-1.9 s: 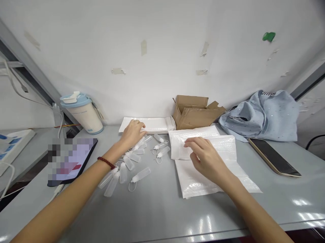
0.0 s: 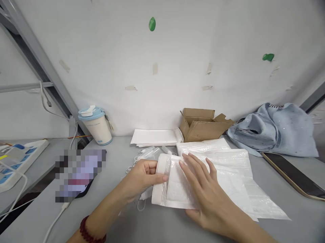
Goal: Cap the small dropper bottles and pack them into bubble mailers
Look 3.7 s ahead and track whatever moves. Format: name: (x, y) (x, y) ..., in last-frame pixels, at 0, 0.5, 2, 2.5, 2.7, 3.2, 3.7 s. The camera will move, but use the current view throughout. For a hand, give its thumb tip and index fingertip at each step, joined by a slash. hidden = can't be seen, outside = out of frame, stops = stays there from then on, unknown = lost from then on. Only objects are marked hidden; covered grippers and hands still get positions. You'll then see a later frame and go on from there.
white bubble mailer: (196, 184) (197, 179) (201, 176) (200, 179) (198, 183) (198, 186) (204, 189)
small translucent dropper bottle: (147, 173) (147, 173) (147, 173) (146, 171) (152, 173) (160, 175) hidden
left hand: (172, 178)/(176, 173) (162, 169)/(160, 177) (137, 166)/(140, 165) (144, 173)/(147, 170) (154, 176)/(157, 172) (158, 183)/(163, 182) (161, 192)/(161, 205)
right hand: (193, 198)/(178, 164) (195, 184)/(185, 159) (193, 179)/(186, 159) (192, 184)/(183, 163) (192, 188)/(179, 167) (189, 194)/(176, 173) (189, 202)/(173, 178)

